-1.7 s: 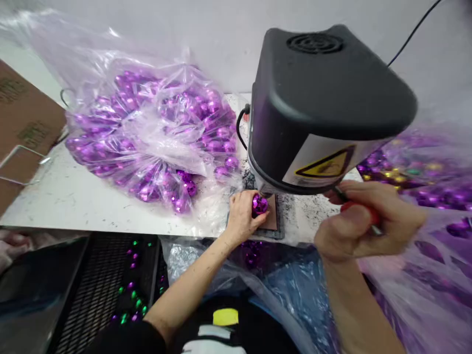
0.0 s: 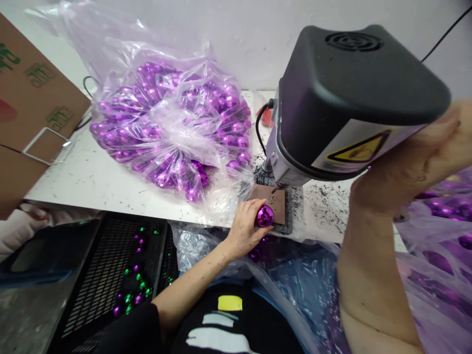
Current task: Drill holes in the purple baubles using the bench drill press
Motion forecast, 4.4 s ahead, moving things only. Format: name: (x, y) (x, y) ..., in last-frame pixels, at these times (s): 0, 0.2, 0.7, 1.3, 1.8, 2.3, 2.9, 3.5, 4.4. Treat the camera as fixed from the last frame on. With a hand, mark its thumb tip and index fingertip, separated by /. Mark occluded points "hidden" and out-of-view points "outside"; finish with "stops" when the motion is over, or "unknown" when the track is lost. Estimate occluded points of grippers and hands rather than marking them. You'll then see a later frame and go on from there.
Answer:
red drill press feed handle: hidden hidden hidden hidden hidden hidden (444, 107) (366, 209) (349, 214)
purple bauble: (265, 216) (264, 223) (253, 248) hidden hidden hidden hidden hidden hidden
purple bauble: hidden hidden hidden (234, 192) (245, 197) (267, 197) stops
left hand: (272, 225)/(268, 200) (271, 232)/(265, 206) (237, 200)/(241, 197) (241, 196)/(237, 182) (246, 199)/(246, 182) (271, 203)/(268, 187) (276, 207)/(271, 189) stops
right hand: (466, 105)/(386, 133) (460, 103)/(386, 129) (440, 82)/(395, 129) (436, 82)/(387, 124) (434, 88)/(386, 122) (441, 93)/(394, 125) (448, 96)/(390, 130) (356, 196)/(344, 195) (340, 210)/(335, 202)

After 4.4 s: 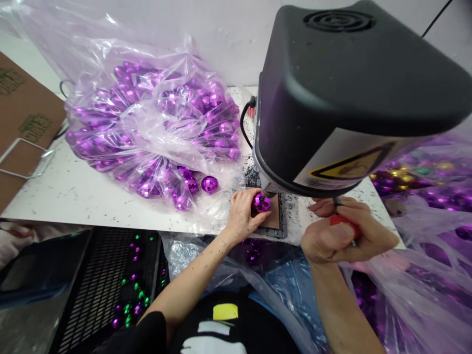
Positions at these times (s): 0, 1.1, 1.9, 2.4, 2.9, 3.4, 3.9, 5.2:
red drill press feed handle: (344, 225) hidden hidden (441, 96) (445, 99) (442, 155) (366, 223) (349, 226)
purple bauble: (262, 203) (256, 270) hidden hidden hidden hidden hidden hidden
purple bauble: (209, 184) (209, 184) (238, 205) (253, 198) (260, 202) stops
left hand: (269, 210)/(262, 193) (262, 239)/(255, 212) (234, 202)/(238, 193) (257, 202)/(251, 187) (268, 210)/(261, 192) stops
right hand: (333, 221)/(328, 211) outside/(381, 136) (454, 71)/(387, 124) (449, 75)/(381, 119) (450, 75)/(379, 120) (437, 133)/(382, 146) (347, 210)/(338, 212) (327, 216)/(321, 211)

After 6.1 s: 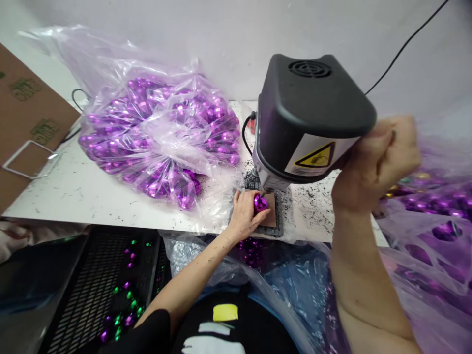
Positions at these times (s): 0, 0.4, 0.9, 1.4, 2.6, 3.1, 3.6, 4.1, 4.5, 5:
red drill press feed handle: (383, 136) hidden hidden hidden (379, 117) (379, 117) (378, 118) (385, 127) (355, 194) (335, 210)
purple bauble: (260, 204) (258, 251) hidden hidden hidden hidden hidden hidden hidden hidden
purple bauble: hidden hidden hidden hidden (242, 201) (255, 201) (258, 201) stops
left hand: (267, 210)/(261, 196) (265, 258)/(261, 227) (182, 186)/(182, 179) (213, 195)/(213, 185) (251, 208)/(244, 189) (261, 209)/(255, 191) (266, 207)/(260, 193) stops
right hand: (388, 130)/(348, 143) (377, 107)/(348, 133) unknown

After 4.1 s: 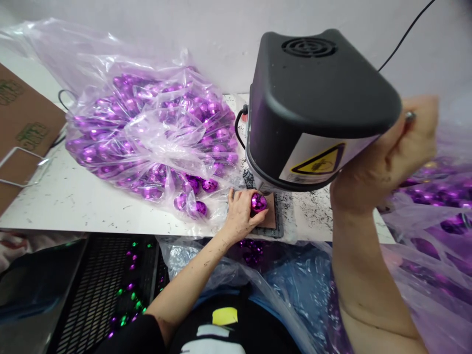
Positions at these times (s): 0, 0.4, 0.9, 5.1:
red drill press feed handle: (404, 119) (364, 200) (340, 217) hidden
left hand: (264, 208)/(259, 197) (263, 209)/(258, 196) (263, 209)/(258, 195) (204, 213)/(200, 195)
right hand: (410, 109)/(363, 131) (355, 198)/(342, 183) (329, 211)/(323, 208) (407, 107)/(368, 129)

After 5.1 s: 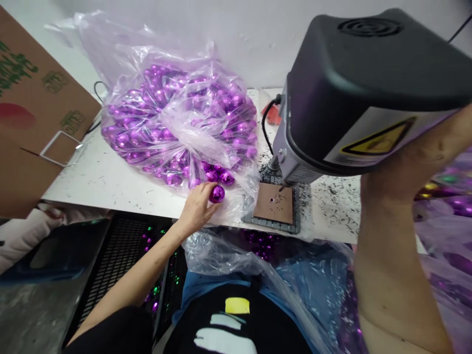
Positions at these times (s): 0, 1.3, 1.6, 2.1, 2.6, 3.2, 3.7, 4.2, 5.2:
red drill press feed handle: hidden hidden hidden (455, 147) (386, 207) (376, 215) (369, 218) (438, 175) (451, 160)
purple bauble: (216, 194) (275, 194) (277, 197) (276, 196) (278, 196) (277, 197) (276, 196) (276, 198) hidden
left hand: (222, 201)/(219, 184) (284, 200)/(274, 185) (283, 205)/(277, 187) (282, 204)/(278, 189) (283, 204)/(278, 187) (282, 204)/(277, 188) (282, 203)/(277, 188) (283, 205)/(277, 188) (235, 180)/(234, 163)
right hand: outside/(423, 116) outside/(405, 113) outside/(411, 114) (426, 135)/(405, 145) (365, 194)/(354, 195) (357, 191)/(344, 204) (341, 197)/(331, 202) (431, 150)/(392, 158) (437, 130)/(398, 148)

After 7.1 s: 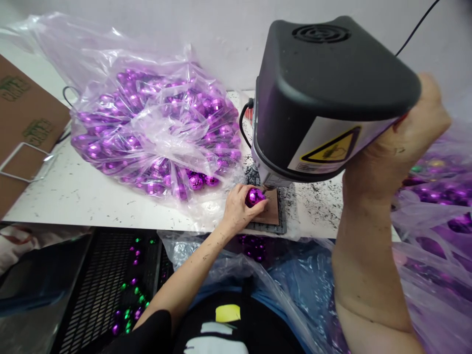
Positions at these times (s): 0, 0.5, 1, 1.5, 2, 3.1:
red drill press feed handle: (402, 118) (401, 115) (402, 113) (403, 111) hidden (355, 211)
left hand: (265, 200)/(258, 191) (257, 192)/(253, 186) (256, 190)/(253, 186) (268, 204)/(262, 189) stops

